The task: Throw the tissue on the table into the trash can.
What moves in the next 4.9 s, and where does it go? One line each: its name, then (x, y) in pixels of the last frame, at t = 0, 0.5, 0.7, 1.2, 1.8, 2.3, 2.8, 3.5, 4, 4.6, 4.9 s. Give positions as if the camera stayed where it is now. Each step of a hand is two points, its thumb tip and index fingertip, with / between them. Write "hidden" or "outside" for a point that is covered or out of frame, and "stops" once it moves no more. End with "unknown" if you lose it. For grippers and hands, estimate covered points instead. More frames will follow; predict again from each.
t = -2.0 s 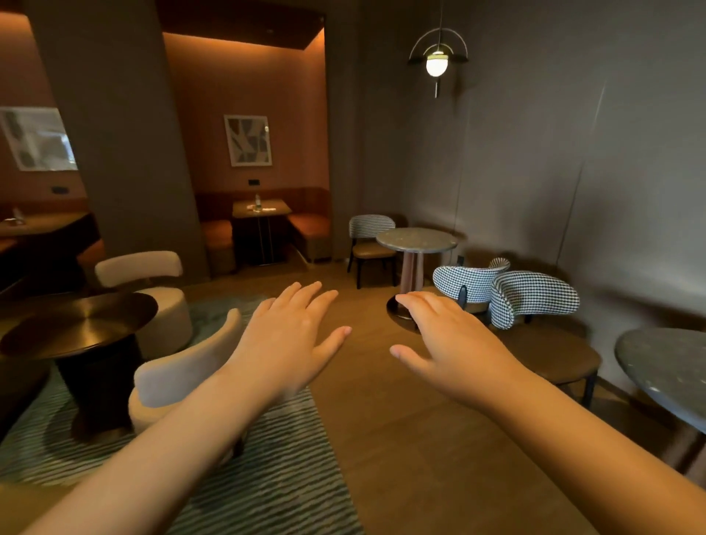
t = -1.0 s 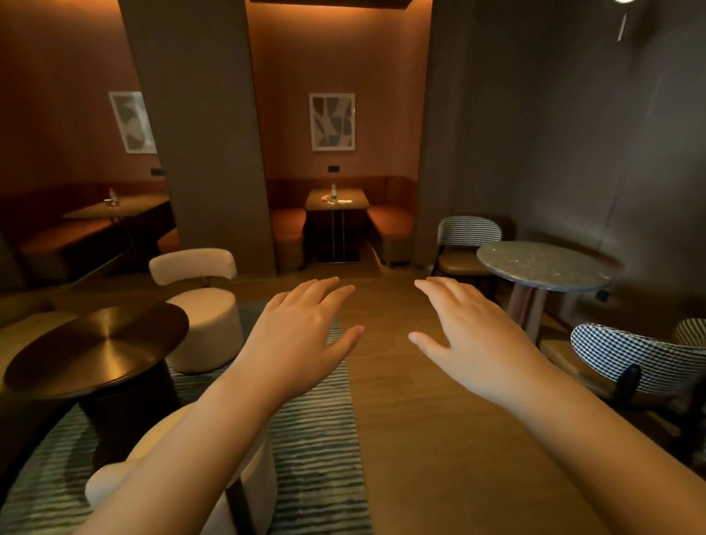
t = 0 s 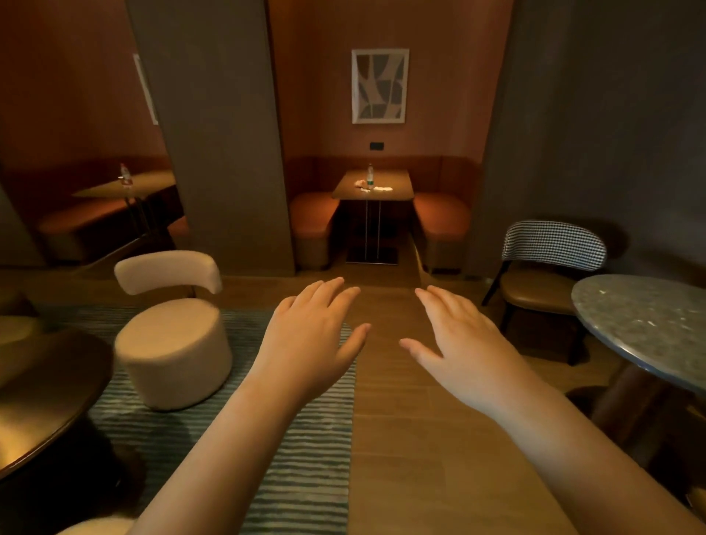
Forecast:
small crumpled white tissue: (365, 191) (365, 191) (365, 191) (365, 191) (365, 191) (365, 191) (365, 191) (365, 191) (365, 191) (365, 187) (359, 175)
long flat white tissue: (383, 189) (383, 189) (383, 189) (383, 189) (383, 189) (383, 189) (383, 189) (383, 189) (383, 189) (380, 188) (371, 180)
left hand: (374, 317)/(362, 271) (375, 218)/(374, 199) (373, 209)/(370, 193) (379, 182)/(376, 171) (363, 165)/(362, 160) (369, 165)/(367, 160) (366, 166)/(365, 163) (367, 177)/(365, 176) (368, 190)/(366, 189) (366, 187)/(365, 189) (360, 175)/(359, 175)
right hand: (395, 332)/(413, 275) (389, 226)/(398, 200) (387, 216)/(392, 194) (389, 186)/(393, 173) (377, 171)/(381, 161) (380, 169)/(383, 162) (380, 165)/(382, 161) (382, 179)/(383, 176) (387, 191)/(386, 190) (385, 188)/(384, 188) (371, 177)/(370, 176)

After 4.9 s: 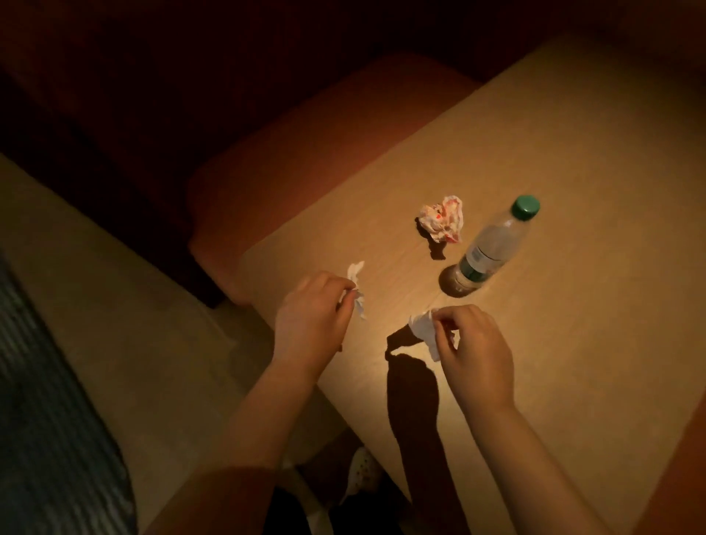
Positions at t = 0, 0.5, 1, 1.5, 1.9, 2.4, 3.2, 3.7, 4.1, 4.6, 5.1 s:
small crumpled white tissue: (356, 287) outside hidden hidden hidden hidden hidden hidden hidden hidden hidden
long flat white tissue: (427, 332) outside hidden hidden hidden hidden hidden hidden hidden hidden hidden
left hand: (352, 293)/(353, 284) outside unknown
right hand: (433, 327)/(434, 314) outside unknown

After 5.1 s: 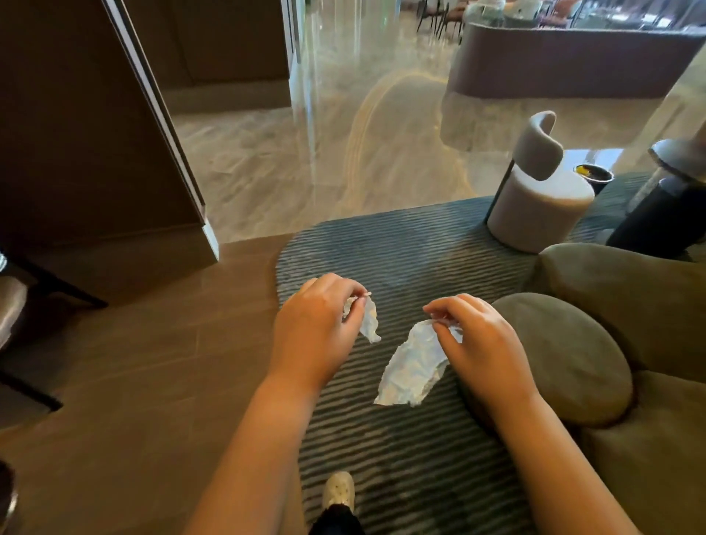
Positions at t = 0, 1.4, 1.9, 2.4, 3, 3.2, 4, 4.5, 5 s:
small crumpled white tissue: (368, 318) (426, 78) (452, 56) (487, 34) (518, 32) (534, 36) (603, 51) (622, 72) (627, 95)
long flat white tissue: (414, 364) (445, 108) (472, 75) (503, 50) (525, 46) (539, 47) (612, 56) (624, 75) (635, 96)
left hand: (362, 299)/(362, 299) (424, 73)/(424, 73) (451, 51)/(452, 51) (486, 29)/(486, 30) (520, 27)/(519, 29) (537, 32)/(536, 33) (610, 47)/(611, 49) (627, 69)/(627, 72) (629, 93)/(629, 96)
right hand: (435, 324)/(426, 310) (457, 88)/(456, 82) (479, 64)/(479, 60) (511, 39)/(512, 36) (533, 42)/(534, 38) (546, 48)/(547, 44) (617, 62)/(620, 61) (626, 82)/(628, 81) (633, 101)/(636, 101)

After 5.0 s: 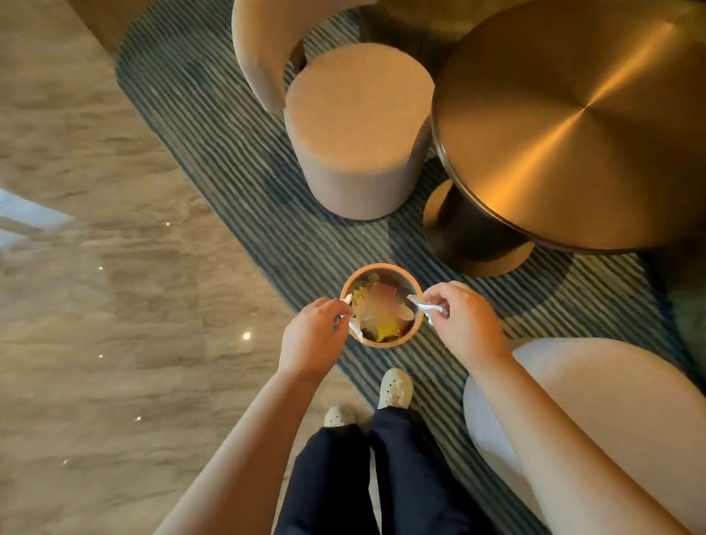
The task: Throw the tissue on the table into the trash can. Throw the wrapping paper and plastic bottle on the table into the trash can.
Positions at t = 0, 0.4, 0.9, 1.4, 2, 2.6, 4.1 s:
small crumpled white tissue: (352, 318) (359, 309) (364, 309) hidden hidden hidden hidden
long flat white tissue: (427, 307) (398, 301) (383, 298) (375, 312) hidden hidden hidden
left hand: (344, 311)/(351, 307) (350, 299)/(356, 297) (360, 297)/(365, 294) (394, 226)/(401, 205) unknown
right hand: (428, 307)/(422, 296) (412, 298)/(406, 288) (390, 302)/(390, 293) (448, 262)/(461, 244) unknown

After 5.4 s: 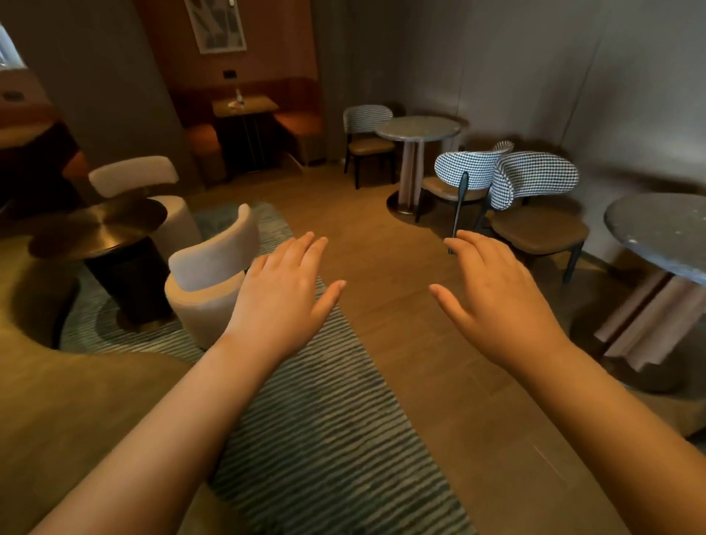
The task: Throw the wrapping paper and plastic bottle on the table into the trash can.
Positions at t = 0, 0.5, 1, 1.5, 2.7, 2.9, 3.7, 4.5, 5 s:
left hand: (347, 277)/(327, 228) (343, 172)/(329, 149) (332, 124)/(320, 107) (340, 97)/(333, 84) (289, 85)/(284, 80) (290, 83)/(285, 79) (269, 78)/(266, 74) (258, 75)/(256, 72) (247, 80)/(244, 77)
right hand: (429, 286)/(445, 236) (388, 172)/(394, 143) (366, 124)/(373, 103) (361, 99)/(366, 87) (306, 89)/(309, 83) (302, 88)/(304, 82) (280, 77)/(280, 71) (269, 77)/(270, 72) (257, 79)/(257, 74)

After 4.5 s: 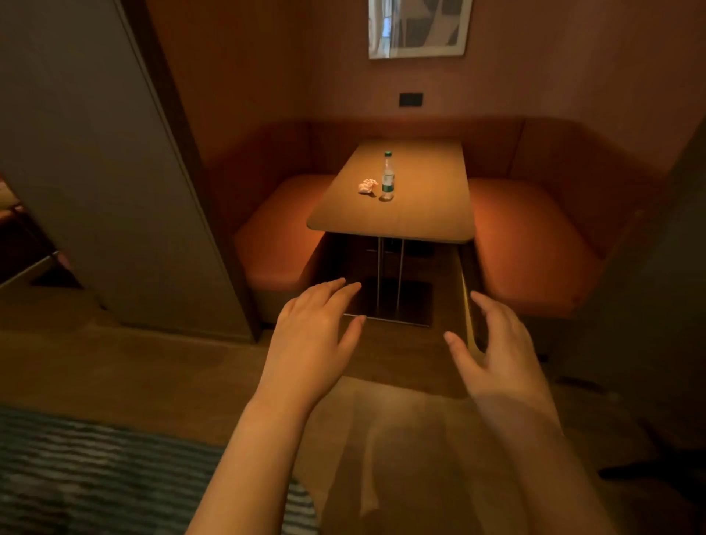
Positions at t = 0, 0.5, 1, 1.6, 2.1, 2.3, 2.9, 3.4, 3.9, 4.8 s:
crumpled red and white wrapping paper: (367, 186) (367, 186) (367, 186) (367, 186) (367, 186) (367, 186) (369, 184) (370, 181) (350, 162) (269, 263)
clear plastic bottle with green cap: (387, 178) (387, 178) (387, 178) (387, 178) (387, 178) (387, 178) (387, 178) (387, 176) (377, 167) (284, 249)
left hand: (363, 312)/(361, 273) (355, 218)/(350, 200) (351, 168)/(348, 158) (369, 153)/(365, 147) (365, 167)/(366, 164) (367, 175)/(369, 172) (373, 181)/(374, 181) (368, 172)/(369, 173) (350, 153)/(349, 152) (268, 246)/(261, 250)
right hand: (447, 331)/(469, 282) (407, 218)/(417, 193) (393, 168)/(400, 153) (400, 144)/(406, 132) (386, 147)/(391, 136) (383, 151)/(389, 140) (382, 157)/(387, 147) (385, 159)/(385, 151) (378, 152)/(375, 142) (284, 225)/(265, 217)

